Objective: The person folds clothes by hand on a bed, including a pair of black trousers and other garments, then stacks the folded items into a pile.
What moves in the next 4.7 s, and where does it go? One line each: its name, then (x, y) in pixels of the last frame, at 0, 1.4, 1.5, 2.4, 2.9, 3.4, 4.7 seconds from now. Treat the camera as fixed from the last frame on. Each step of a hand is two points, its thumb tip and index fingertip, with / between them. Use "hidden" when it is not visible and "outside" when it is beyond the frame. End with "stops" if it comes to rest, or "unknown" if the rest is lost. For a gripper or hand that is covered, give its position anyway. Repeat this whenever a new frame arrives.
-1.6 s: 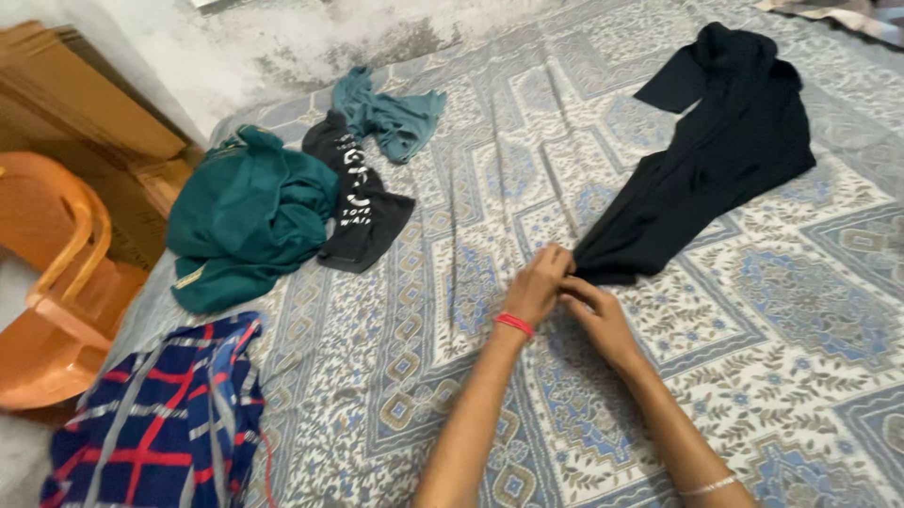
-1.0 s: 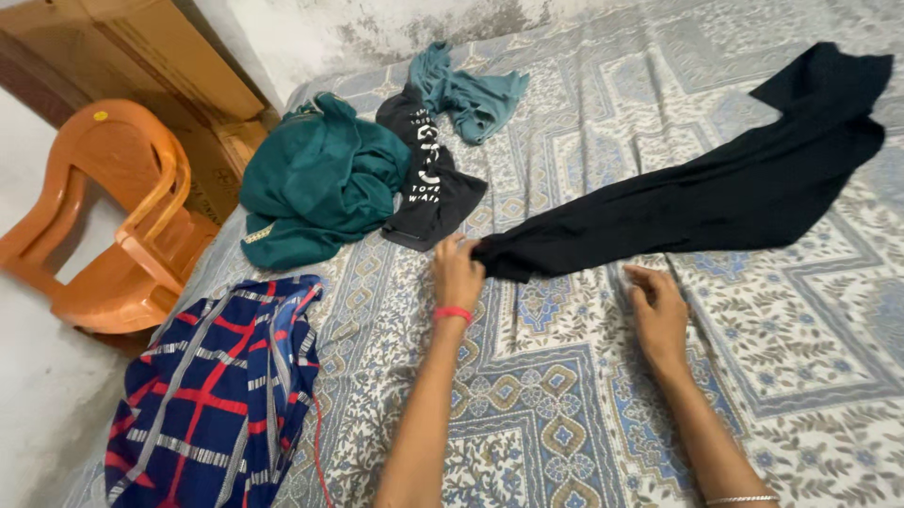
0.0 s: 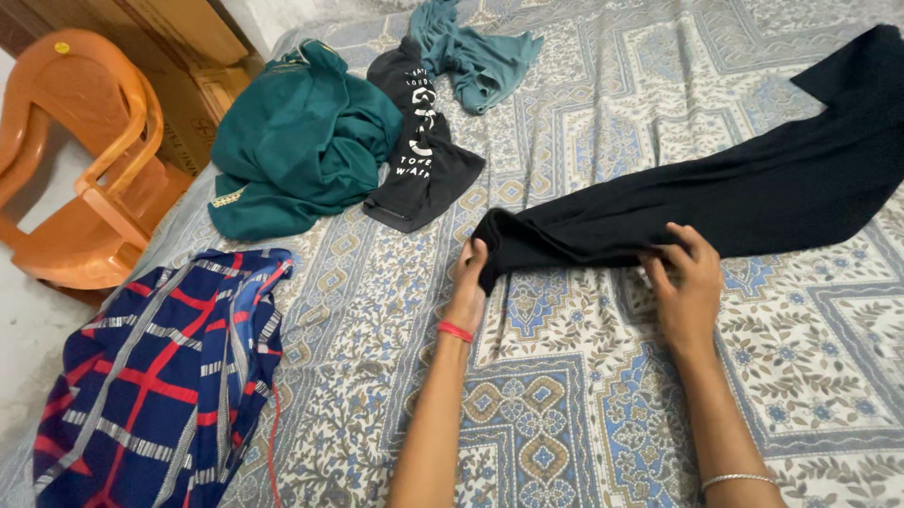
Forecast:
black trousers: (727, 190) (752, 203) (751, 202) (724, 211) (725, 207) (731, 207) (609, 169)
left hand: (479, 241)/(483, 229) (537, 251)/(536, 253) (549, 255)/(553, 247) (577, 267)/(577, 236) (558, 279)/(573, 264) (586, 292)/(615, 292) (361, 252)/(361, 232)
right hand: (650, 266)/(653, 247) (675, 247)/(689, 226) (645, 265)/(670, 240) (588, 285)/(591, 247) (656, 260)/(633, 253) (681, 268)/(663, 260) (573, 224)/(590, 195)

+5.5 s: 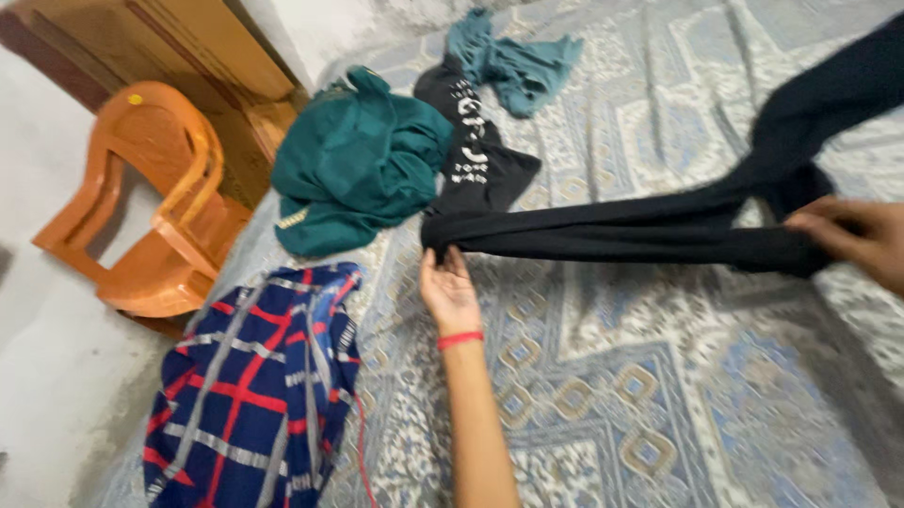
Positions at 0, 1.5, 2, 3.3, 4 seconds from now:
black trousers: (692, 219) (681, 211) (633, 252) (631, 263) (631, 260)
left hand: (426, 255)/(433, 245) (391, 232)/(394, 224) (397, 295)/(390, 273) (404, 321)/(417, 297) (416, 312)/(411, 294)
right hand: (801, 220)/(790, 226) (733, 284)/(717, 268) (673, 314)/(673, 302) (679, 315)/(678, 304) (670, 339)/(669, 313)

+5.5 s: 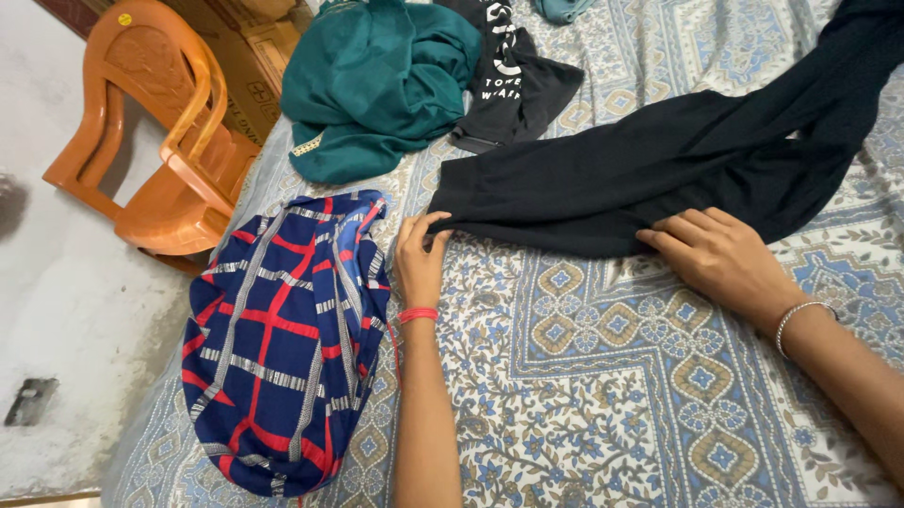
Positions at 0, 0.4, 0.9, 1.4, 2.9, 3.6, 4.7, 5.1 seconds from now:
black trousers: (671, 169) (665, 149) (666, 142) (715, 142) (698, 156) (683, 147) (671, 136) (623, 107)
left hand: (450, 232)/(444, 214) (453, 231)/(444, 217) (454, 231)/(444, 215) (446, 184)/(446, 179) (403, 181)/(398, 183) (427, 229)/(427, 228) (376, 211)/(377, 210) (380, 209)/(374, 208)
right hand: (668, 252)/(645, 230) (669, 172)/(671, 154) (667, 171)/(674, 159) (800, 121)/(801, 119) (701, 211)/(690, 183) (787, 107)/(829, 78) (731, 158)/(729, 126) (717, 12)/(711, 1)

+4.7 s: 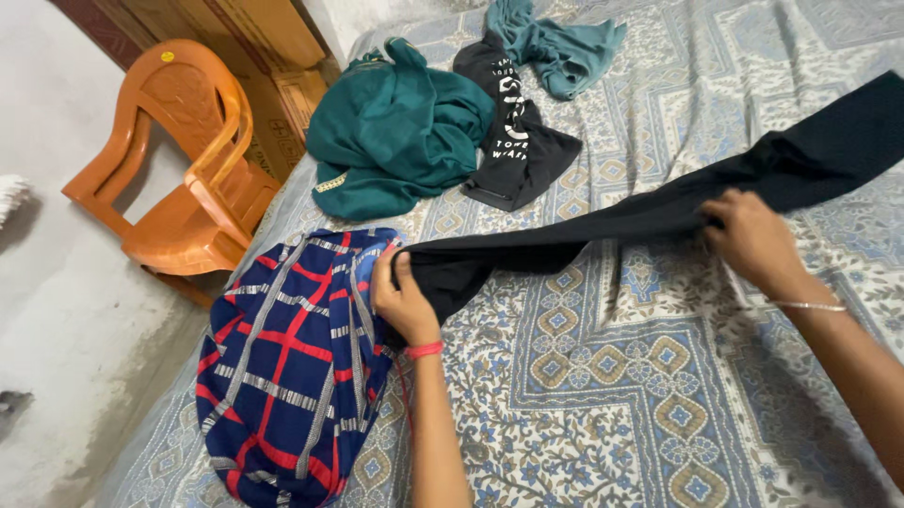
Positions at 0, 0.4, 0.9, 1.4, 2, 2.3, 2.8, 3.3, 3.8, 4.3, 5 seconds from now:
black trousers: (657, 209) (616, 182) (603, 200) (621, 226) (629, 218) (627, 222) (641, 209) (651, 207) (638, 240) (641, 238) (634, 237)
left hand: (402, 250)/(401, 249) (402, 249)/(394, 248) (407, 257)/(409, 257) (432, 260)/(426, 264) (432, 267)/(428, 273) (434, 264)/(430, 270) (402, 267)/(406, 271) (401, 267)/(403, 268) (401, 264)/(405, 268) (413, 264)/(413, 266) (436, 267)/(433, 266)
right hand: (705, 231)/(702, 205) (691, 115)/(686, 105) (620, 230)/(624, 212) (655, 276)/(661, 264) (614, 288)/(602, 268) (596, 329)/(598, 299) (763, 210)/(770, 197) (840, 141)/(802, 132) (874, 164)/(876, 167) (790, 191)/(800, 167) (647, 273)/(652, 256)

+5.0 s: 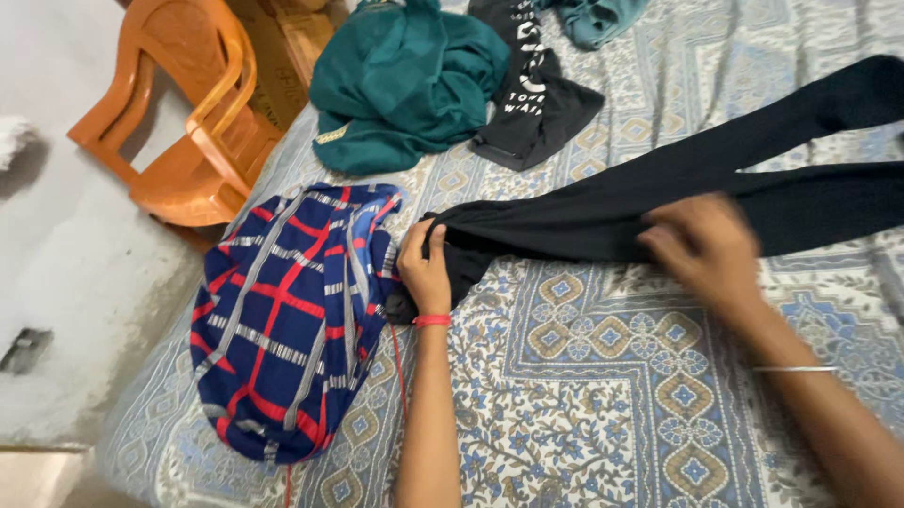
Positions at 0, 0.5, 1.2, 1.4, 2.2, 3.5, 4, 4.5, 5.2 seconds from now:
black trousers: (650, 200) (615, 228) (601, 248) (592, 250) (633, 263) (624, 269) (616, 262) (615, 261) (612, 274)
left hand: (438, 225)/(435, 224) (429, 245)/(424, 241) (402, 265)/(401, 260) (408, 263)/(407, 257) (412, 264)/(411, 261) (413, 266)/(411, 264) (404, 265)/(405, 263) stops
right hand: (661, 239)/(668, 221) (631, 283)/(624, 276) (588, 199)/(580, 175) (597, 179)/(595, 167) (697, 200)/(693, 203) (670, 226)/(659, 227) (612, 293)/(608, 269) (621, 301)/(619, 281) (591, 335)/(593, 325)

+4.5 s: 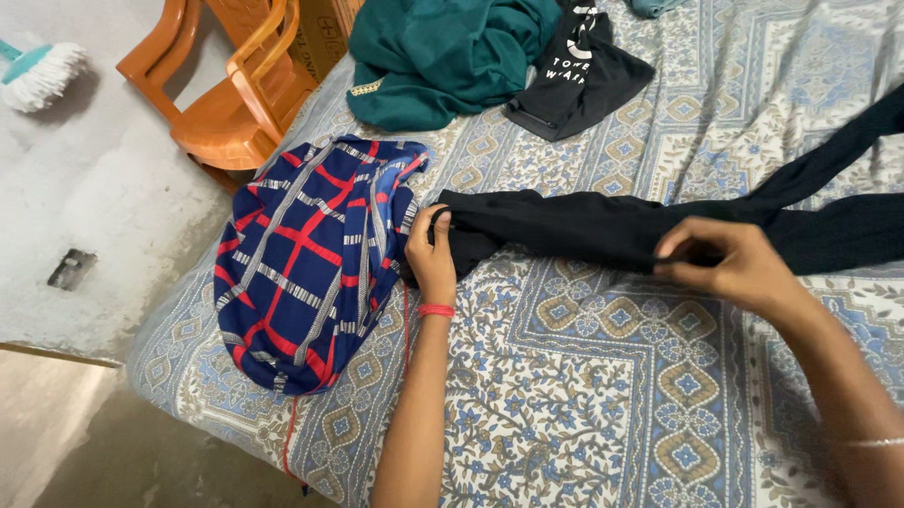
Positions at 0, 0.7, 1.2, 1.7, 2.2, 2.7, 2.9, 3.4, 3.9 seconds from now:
black trousers: (657, 233) (652, 245) (650, 234) (649, 233) (649, 233) (710, 202) (712, 157) (729, 157) (709, 56)
left hand: (446, 211)/(445, 211) (444, 215)/(442, 213) (439, 212)/(440, 210) (441, 213)/(440, 212) (448, 214)/(446, 211) (495, 129)/(488, 123) (522, 93)/(518, 84) (553, 98)/(533, 93) (498, 74)/(498, 71)
right hand: (655, 273)/(656, 255) (618, 303)/(621, 295) (626, 271)/(622, 251) (626, 266)/(624, 255) (654, 231)/(652, 220) (766, 173)/(766, 154) (829, 110)/(836, 99) outside (821, 80)/(819, 72)

